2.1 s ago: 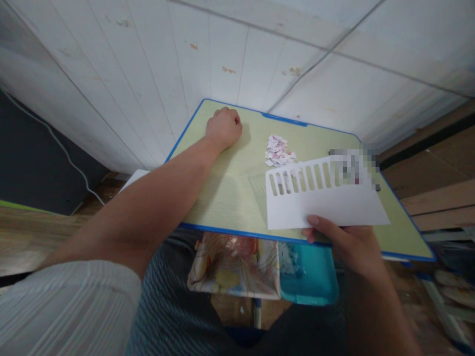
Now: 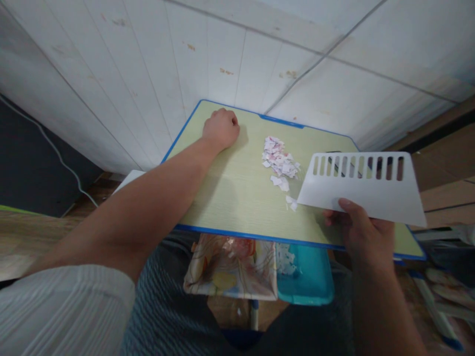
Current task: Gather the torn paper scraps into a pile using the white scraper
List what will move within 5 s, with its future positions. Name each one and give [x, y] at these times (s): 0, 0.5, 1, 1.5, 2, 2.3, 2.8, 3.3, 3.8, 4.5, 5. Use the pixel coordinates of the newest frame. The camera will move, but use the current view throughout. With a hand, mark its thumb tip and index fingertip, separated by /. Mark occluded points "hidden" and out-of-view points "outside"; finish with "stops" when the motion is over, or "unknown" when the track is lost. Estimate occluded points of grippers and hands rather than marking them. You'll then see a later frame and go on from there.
white slotted plastic scraper: [360, 186] [361, 187] [360, 187] [362, 187] [376, 194] [376, 192] [354, 196] [361, 192] [358, 194] [356, 192] [351, 196]
small torn paper scrap: [292, 202] [293, 200] [293, 199] [295, 200] [304, 198] [305, 201] [305, 220] [305, 243] hidden hidden hidden
right hand: [333, 198]/[339, 202] [333, 196]/[337, 202] [334, 196]/[336, 203] [334, 196]/[337, 202] [344, 200]/[346, 204] [346, 201]/[353, 200] [343, 211]/[356, 198] [349, 207]/[362, 197] [345, 208]/[359, 192] [341, 207]/[359, 200] [340, 209]/[352, 192]

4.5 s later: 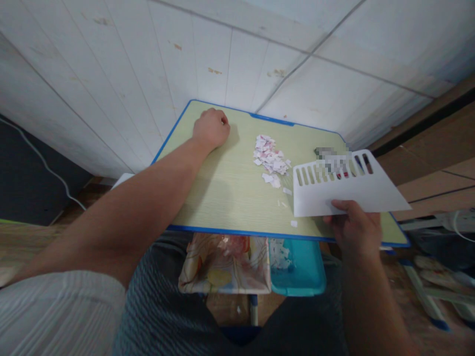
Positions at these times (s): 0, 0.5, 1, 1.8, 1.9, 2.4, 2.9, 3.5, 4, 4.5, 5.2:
white slotted plastic scraper: [344, 186] [340, 190] [348, 181] [357, 184] [349, 182] [349, 183] [343, 184] [344, 185] [341, 188] [338, 183] [343, 186]
oblong torn paper scrap: [287, 192] [287, 192] [287, 192] [293, 196] [288, 195] [290, 203] [287, 215] [289, 212] [291, 221] [290, 214] [293, 220]
right hand: [330, 201]/[347, 193] [330, 203]/[341, 186] [326, 193]/[335, 193] [331, 193]/[340, 192] [328, 192]/[336, 191] [328, 198]/[340, 196] [326, 200]/[338, 200] [327, 197]/[339, 195] [327, 201]/[340, 196] [319, 199]/[327, 205] [327, 201]/[341, 197]

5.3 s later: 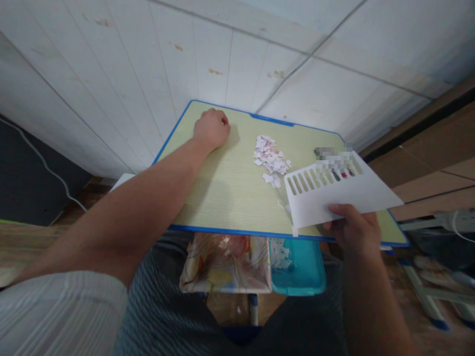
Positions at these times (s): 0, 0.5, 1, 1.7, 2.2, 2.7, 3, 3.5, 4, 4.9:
white slotted plastic scraper: [338, 191] [344, 183] [338, 190] [338, 173] [317, 167] [314, 172] [322, 175] [336, 183] [330, 196] [326, 184]
left hand: [224, 127]/[228, 127] [224, 127]/[228, 127] [224, 127]/[228, 127] [222, 136]/[223, 133] [219, 149]/[221, 146] stops
right hand: [326, 203]/[339, 198] [328, 199]/[339, 193] [327, 203]/[342, 195] [319, 185]/[322, 186] [302, 177]/[303, 185] [300, 184]/[301, 193] [308, 185]/[309, 194] [318, 195]/[323, 204] [317, 209]/[323, 216] [307, 194]/[310, 206]

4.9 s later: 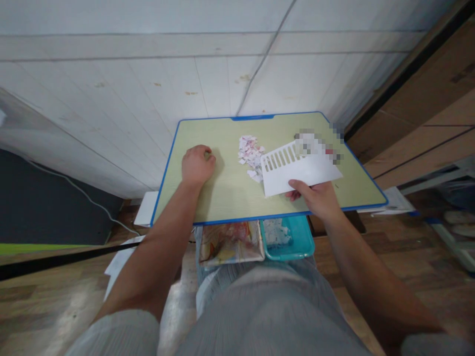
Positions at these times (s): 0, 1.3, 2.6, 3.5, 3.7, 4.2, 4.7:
white slotted plastic scraper: [298, 168] [299, 177] [296, 179] [309, 168] [306, 170] [305, 175] [303, 179]
right hand: [283, 180]/[291, 189] [288, 191]/[298, 197] [287, 193]/[296, 197] [293, 179]/[301, 186] [291, 182]/[298, 189] [295, 188]/[300, 189] [295, 190]/[302, 189]

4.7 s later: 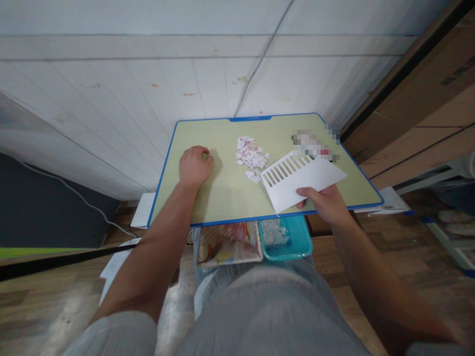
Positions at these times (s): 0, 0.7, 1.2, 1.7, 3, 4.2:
white slotted plastic scraper: [301, 179] [303, 162] [295, 155] [298, 159] [299, 174] [281, 183]
small torn paper scrap: hidden [256, 179] [260, 190] [261, 188] hidden hidden
right hand: [293, 190]/[300, 189] [287, 175]/[294, 179] [281, 170]/[287, 173] [283, 175]/[289, 180] [285, 186]/[294, 196] [269, 198]/[277, 208]

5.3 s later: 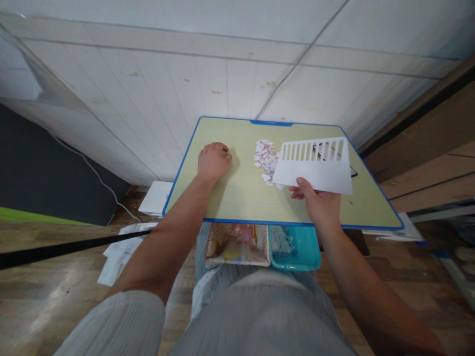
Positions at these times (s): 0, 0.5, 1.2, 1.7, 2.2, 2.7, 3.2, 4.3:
white slotted plastic scraper: [313, 165] [313, 166] [308, 175] [297, 176] [291, 179] [286, 190] [300, 181] [332, 184]
right hand: [293, 176]/[297, 183] [293, 177]/[296, 185] [292, 185]/[296, 198] [280, 188]/[282, 200] [275, 192]/[280, 208] [272, 204]/[280, 219] [285, 194]/[290, 203] [315, 196]/[323, 200]

